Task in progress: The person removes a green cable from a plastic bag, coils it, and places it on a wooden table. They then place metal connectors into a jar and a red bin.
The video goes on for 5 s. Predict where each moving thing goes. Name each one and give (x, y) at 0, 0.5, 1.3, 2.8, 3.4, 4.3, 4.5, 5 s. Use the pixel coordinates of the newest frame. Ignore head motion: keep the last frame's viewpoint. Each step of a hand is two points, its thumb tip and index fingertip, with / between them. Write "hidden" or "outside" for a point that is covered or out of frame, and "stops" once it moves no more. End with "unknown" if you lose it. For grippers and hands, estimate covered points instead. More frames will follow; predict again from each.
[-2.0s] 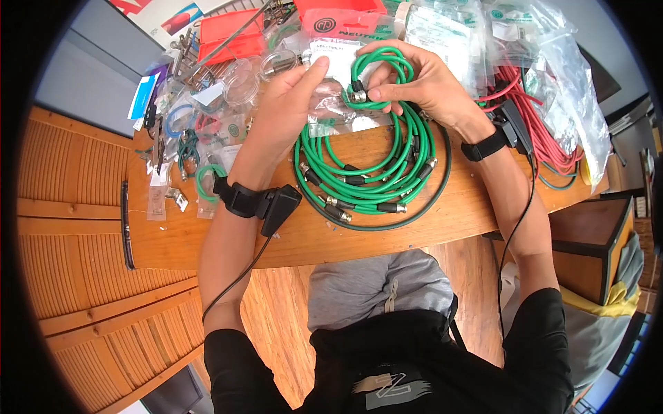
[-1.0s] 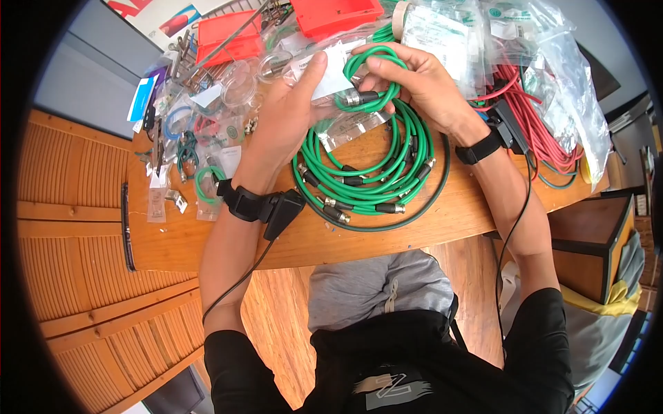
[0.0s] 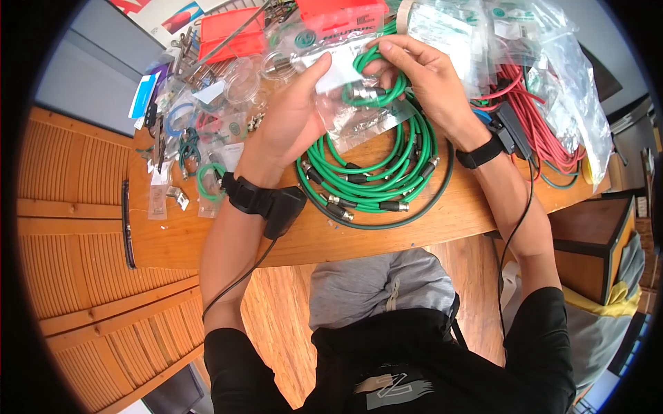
small coiled green cable: (375, 79) (364, 85) (350, 49) (347, 72) (357, 95) (368, 99) (364, 98) (359, 100)
clear Neutrik plastic bag with white label: (347, 75) (345, 68) (344, 27) (332, 55) (336, 68) (344, 73) (342, 76) (333, 70)
left hand: (323, 53)/(362, 54) (316, 47)/(354, 44) (351, 70)/(363, 57) (326, 61)/(341, 52) (324, 51)/(358, 64) (381, 98)/(366, 81) (378, 93)/(362, 76) (371, 90)/(359, 75)
right hand: (383, 48)/(368, 51) (379, 62)/(371, 67) (383, 50)/(379, 50) (378, 68)/(374, 59) (358, 90)/(354, 74) (368, 85)/(378, 84) (366, 86)/(377, 87) (367, 90)/(372, 97)

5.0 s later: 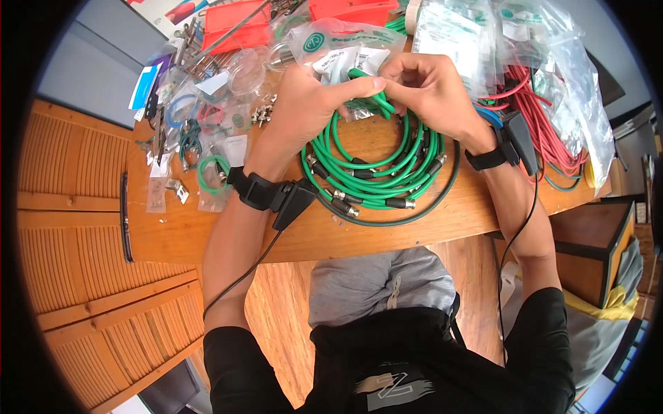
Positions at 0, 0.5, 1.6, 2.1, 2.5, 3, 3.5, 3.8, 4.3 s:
small coiled green cable: (371, 93) (368, 96) (376, 100) (315, 95) (211, 162) (209, 158) (205, 150) stops
clear Neutrik plastic bag with white label: (345, 62) (349, 70) (364, 75) (313, 72) (208, 152) (211, 104) (204, 139) stops
green cable with one connector and a stripped end: hidden hidden hidden hidden hidden hidden hidden (371, 108) (361, 87)
left hand: (382, 84)/(369, 69) (376, 85)/(370, 70) (400, 83)/(397, 56) (334, 71)/(336, 65) (212, 139)/(208, 136) (249, 122)/(226, 84) (315, 37)/(329, 41) (350, 77)/(336, 61) (339, 67)/(336, 52)
right hand: (378, 84)/(382, 91) (375, 85)/(382, 93) (397, 40)/(389, 75) (400, 42)/(403, 73) (410, 33)/(406, 67) (412, 37)/(415, 64) (430, 52)/(446, 41) (403, 75)/(416, 56) (387, 65)/(397, 60)

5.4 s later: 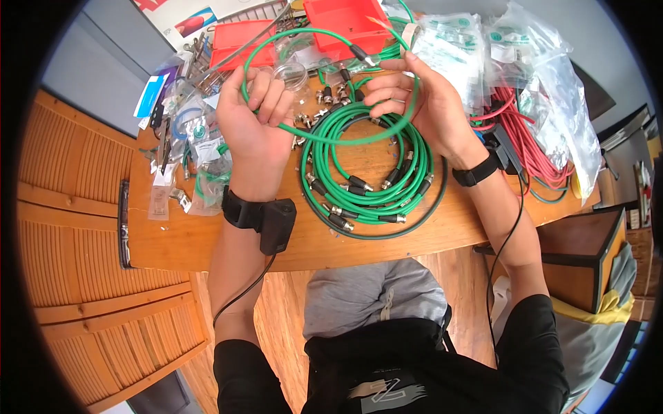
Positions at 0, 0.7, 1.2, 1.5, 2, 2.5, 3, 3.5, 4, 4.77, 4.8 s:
green cable with one connector and a stripped end: (329, 88) (349, 75) (359, 69) (370, 91) (359, 109) (356, 102) (363, 118) (362, 112) (365, 119) (354, 113) (354, 114)
left hand: (240, 65)/(251, 78) (331, 66)/(345, 88) (346, 74)/(354, 71) (346, 76)/(331, 52) (347, 93)/(346, 87) (321, 72)/(325, 93) (346, 76)/(350, 94) (346, 78)/(352, 94) (343, 76)/(357, 95) stops
right hand: (412, 53)/(379, 68) (398, 77)/(395, 78) (402, 70)/(415, 80) (398, 78)/(404, 89) (373, 103)/(372, 94) (389, 84)/(378, 80) (399, 73)/(390, 71) (388, 81)/(382, 79) (377, 98)/(379, 100) (378, 93)/(377, 89) (378, 94)/(377, 89)

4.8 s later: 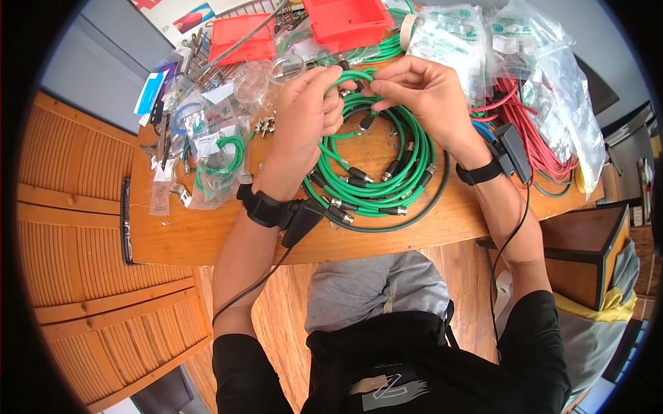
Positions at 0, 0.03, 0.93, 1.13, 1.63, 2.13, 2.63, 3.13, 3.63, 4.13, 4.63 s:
green cable with one connector and a stripped end: (352, 103) (352, 104) (352, 104) (344, 99) (374, 114) (376, 123) (346, 94) (330, 83) (371, 115) (369, 103) (375, 125)
left hand: (336, 68)/(352, 85) (335, 68)/(352, 85) (327, 67)/(348, 83) (309, 62)/(332, 78) (347, 74)/(364, 87) (372, 102)/(363, 97) (332, 77)/(328, 80) (316, 68)/(311, 75) (363, 83)/(372, 99) (344, 69)/(355, 85) (377, 90)/(389, 108)
right hand: (376, 82)/(375, 79) (376, 83)/(376, 79) (378, 82)/(382, 74) (381, 65)/(380, 61) (387, 61)/(408, 108) (389, 56)/(409, 112) (403, 50)/(433, 86) (413, 56)/(435, 87) (386, 82)/(401, 109) (401, 64)/(399, 84) (387, 82)/(389, 99)

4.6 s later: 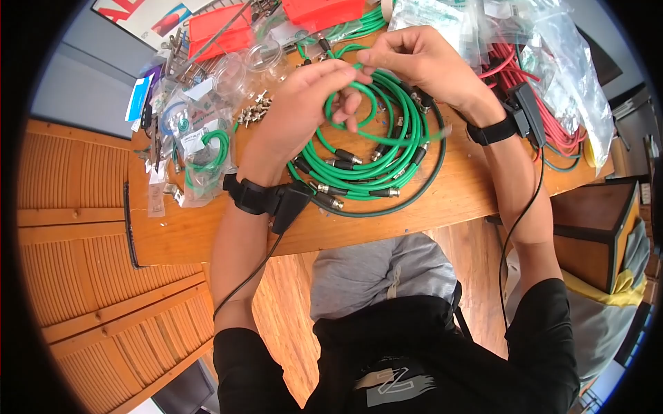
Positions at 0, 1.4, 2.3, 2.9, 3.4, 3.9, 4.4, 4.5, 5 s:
green cable with one connector and a stripped end: (354, 101) (342, 84) (324, 92) (322, 109) (326, 103) (329, 95) (330, 82) (328, 80) (308, 78)
left hand: (351, 63)/(369, 83) (311, 43)/(340, 70) (286, 37)/(302, 68) (312, 48)/(312, 81) (318, 58)/(331, 68) (307, 45)/(329, 71) (313, 49)/(320, 71) (311, 49)/(314, 72) (288, 46)/(278, 82)
right hand: (361, 54)/(367, 73) (355, 61)/(347, 59) (351, 87)/(340, 79) (339, 111)/(328, 102) (322, 122)/(333, 85) (332, 88)/(338, 75) (343, 67)/(341, 65) (352, 51)/(351, 61) (334, 95)/(343, 41)

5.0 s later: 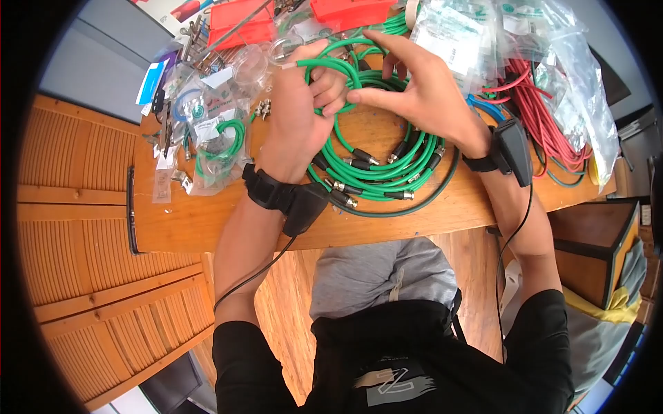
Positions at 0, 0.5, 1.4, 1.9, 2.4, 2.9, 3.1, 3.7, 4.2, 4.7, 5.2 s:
green cable with one connector and a stripped end: (336, 76) (362, 64) (361, 72) (359, 65) (360, 71) (358, 71) (358, 71) (332, 48) (348, 82) (350, 69) (341, 58)
left hand: (319, 42)/(307, 75) (321, 32)/(346, 45) (349, 49)/(351, 52) (348, 49)/(351, 49) (345, 46)/(360, 57) (336, 47)/(354, 63) (335, 43)/(349, 62) (309, 12)/(316, 31) (349, 38)/(352, 66) (338, 27)/(345, 58) (317, 22)/(323, 49)
right hand: (360, 94)/(371, 43) (381, 63)/(380, 45) (391, 59)/(390, 63) (391, 52)/(385, 42) (378, 65)/(383, 53) (370, 62)/(361, 83) (370, 78)/(372, 96) (379, 75)/(382, 77) (379, 75)/(380, 85) (383, 70)/(385, 83) (378, 83)/(383, 90)

